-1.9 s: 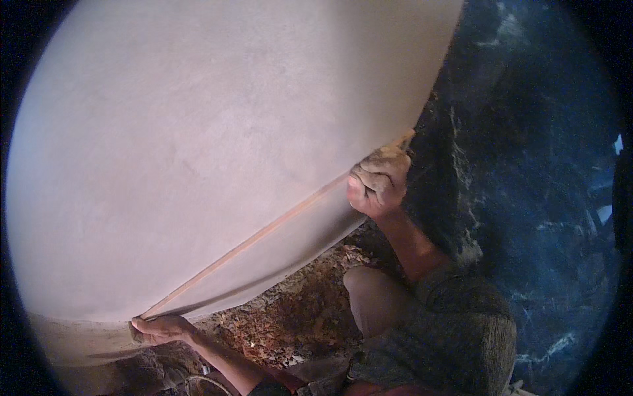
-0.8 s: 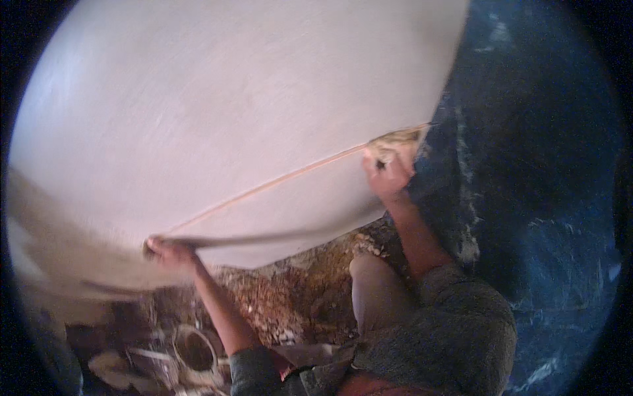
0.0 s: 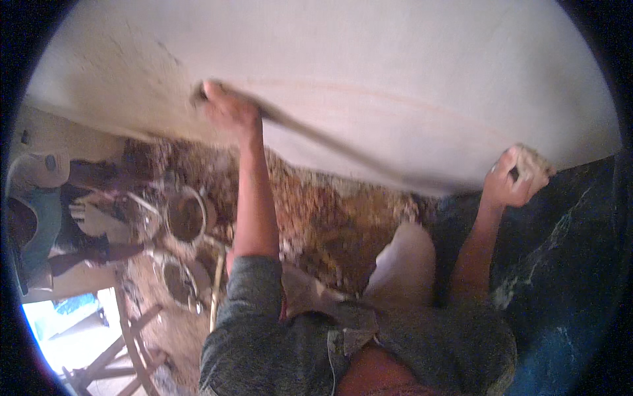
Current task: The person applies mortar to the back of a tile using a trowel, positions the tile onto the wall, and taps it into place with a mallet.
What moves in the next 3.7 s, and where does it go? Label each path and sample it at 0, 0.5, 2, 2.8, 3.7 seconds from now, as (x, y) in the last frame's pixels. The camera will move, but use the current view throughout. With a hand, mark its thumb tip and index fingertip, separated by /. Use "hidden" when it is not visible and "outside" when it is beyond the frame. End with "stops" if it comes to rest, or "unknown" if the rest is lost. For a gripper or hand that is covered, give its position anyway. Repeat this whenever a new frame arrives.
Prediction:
light grey rectangular tile: (356, 134) (386, 136) (335, 148) stops
left hand: (202, 87)/(213, 84) (212, 68)/(215, 71) (242, 319)/(242, 315) unknown
right hand: (517, 150)/(519, 155) (523, 146)/(527, 150) (263, 202)/(262, 197) (404, 190)/(388, 173) unknown

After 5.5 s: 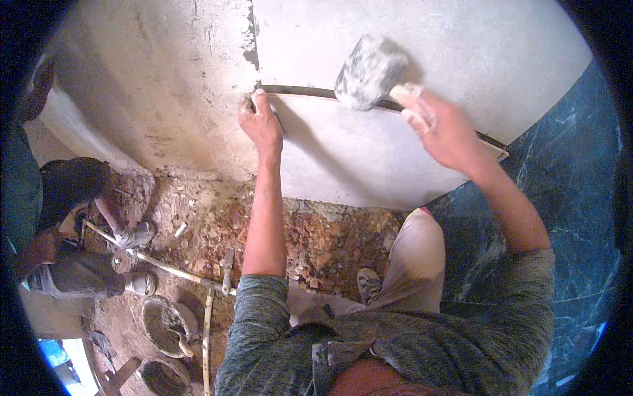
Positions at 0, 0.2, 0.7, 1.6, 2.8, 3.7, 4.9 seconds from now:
light grey rectangular tile: (361, 150) (353, 153) (365, 156) (383, 161) (377, 157) (361, 157) (365, 154)
rubber mallet with wooden handle: (381, 79) (397, 37) (435, 52) (569, 125) (511, 164) (381, 147) (422, 179)
left hand: (258, 94)/(264, 101) (259, 97)/(263, 103) (265, 93)/(270, 98) (253, 96)/(263, 104) (256, 88)/(256, 95) (266, 86)/(266, 96) (269, 87)/(257, 94)
right hand: (420, 104)/(412, 85) (413, 95)/(412, 74) (463, 96)/(469, 75) (561, 149)/(567, 147) (500, 186)/(507, 188) (398, 163)/(405, 147) (424, 193)/(433, 185)

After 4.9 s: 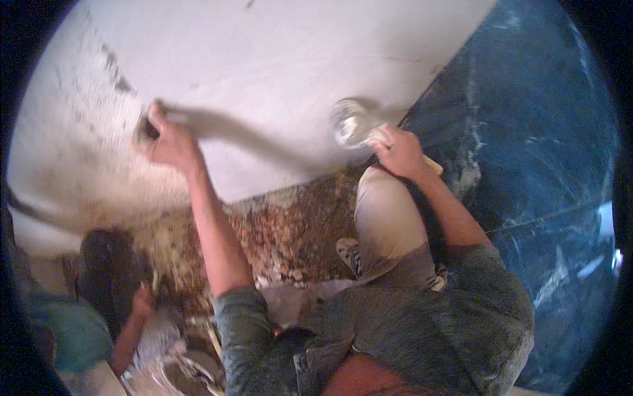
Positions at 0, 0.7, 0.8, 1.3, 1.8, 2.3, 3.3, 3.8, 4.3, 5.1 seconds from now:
light grey rectangular tile: (287, 129) (288, 121) (284, 121) (279, 125) (278, 122) (269, 124) (274, 126) (286, 119) (293, 121) (275, 125)
rubber mallet with wooden handle: (362, 130) (322, 205) (316, 205) (314, 191) (310, 189) (311, 188) (323, 183) (346, 190) (335, 181) (325, 199)
left hand: (157, 104)/(149, 117) (203, 166)/(192, 175) (203, 166)/(192, 176) (209, 162)/(194, 173) (208, 162)/(192, 174) (239, 158)/(189, 178) (235, 156)/(187, 176) (304, 158)/(249, 156) (299, 161)/(253, 148) (242, 167)/(203, 189)
right hand: (369, 145)/(377, 132) (336, 206)/(336, 198) (331, 206)/(331, 197) (326, 198)/(326, 190) (323, 190)/(322, 182) (323, 189)/(324, 181) (337, 185)/(338, 173) (359, 187)/(360, 180) (352, 191)/(354, 183) (339, 202)/(345, 194)

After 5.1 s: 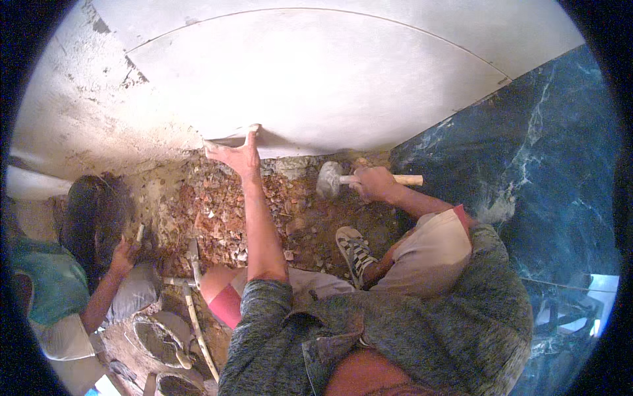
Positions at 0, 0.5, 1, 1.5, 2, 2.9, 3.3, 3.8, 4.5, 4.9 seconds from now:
light grey rectangular tile: (302, 87) (311, 88) (321, 86) (326, 92) (310, 91) (322, 88) stops
rubber mallet with wooden handle: (339, 180) (338, 176) (377, 157) (399, 152) (371, 185) (415, 142) (400, 142) (405, 148) (405, 138) (413, 140)
left hand: (254, 127)/(207, 143) (259, 129)/(207, 141) (257, 125)/(211, 137) (254, 123)/(209, 136) (253, 122)/(216, 130) (340, 122)/(274, 112) (349, 119)/(282, 110) (395, 56)/(368, 12) (384, 61)/(419, 40) (422, 70)/(459, 56)
right hand: (354, 187)/(362, 180) (357, 179)/(361, 169) (389, 166)/(397, 158) (409, 158)/(415, 154) (387, 195)/(394, 189) (430, 160)/(441, 151) (423, 159)/(437, 149) (415, 170)/(428, 167) (405, 161)/(415, 159) (402, 173)/(414, 161)

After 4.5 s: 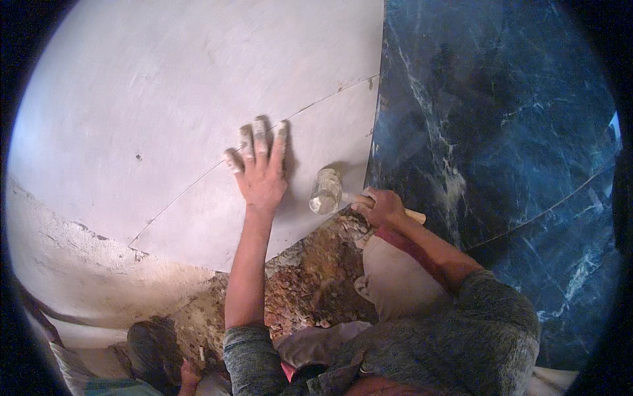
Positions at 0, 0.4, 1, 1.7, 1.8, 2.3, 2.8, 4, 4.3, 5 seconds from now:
rubber mallet with wooden handle: (336, 194) (338, 194) (330, 229) (339, 299) stops
left hand: (274, 158)/(281, 126) (303, 141)/(317, 107) (230, 184)/(194, 176) (167, 291)/(163, 290) (178, 323)/(174, 321) outside outside outside outside outside
right hand: (356, 206)/(366, 197) (354, 220)/(360, 202) (361, 232)/(358, 222) (371, 273)/(367, 269) (374, 269)/(370, 265) (310, 250)/(311, 249) (262, 300)/(261, 296) outside outside outside/(287, 390)

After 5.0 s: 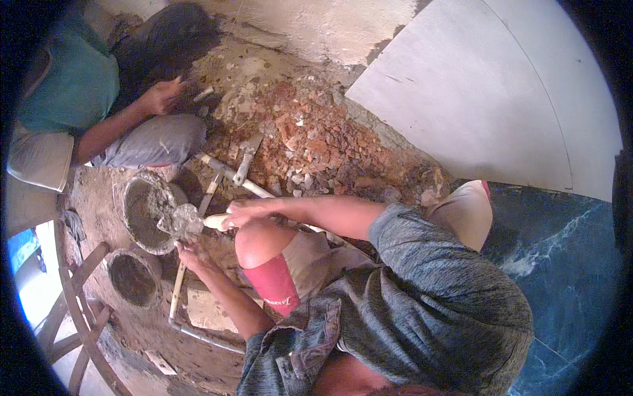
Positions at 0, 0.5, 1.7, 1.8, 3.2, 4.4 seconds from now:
steel trowel with pale handle: (196, 222) (167, 223) (166, 212) (165, 213) (175, 225) (502, 162)
round mortar bucket: (155, 212) (150, 214) (151, 215) (151, 215) (156, 207) (158, 305)
left hand: (177, 240)/(181, 234) (176, 243)/(178, 235) (170, 247)/(170, 244) (168, 248)/(168, 245) (171, 246)/(164, 242) (304, 24)/(293, 8)
right hand: (225, 230)/(230, 222) (219, 220)/(212, 203) (241, 176)/(228, 155) (240, 177)/(228, 156) (220, 201)/(213, 194) (444, 202)/(463, 166)

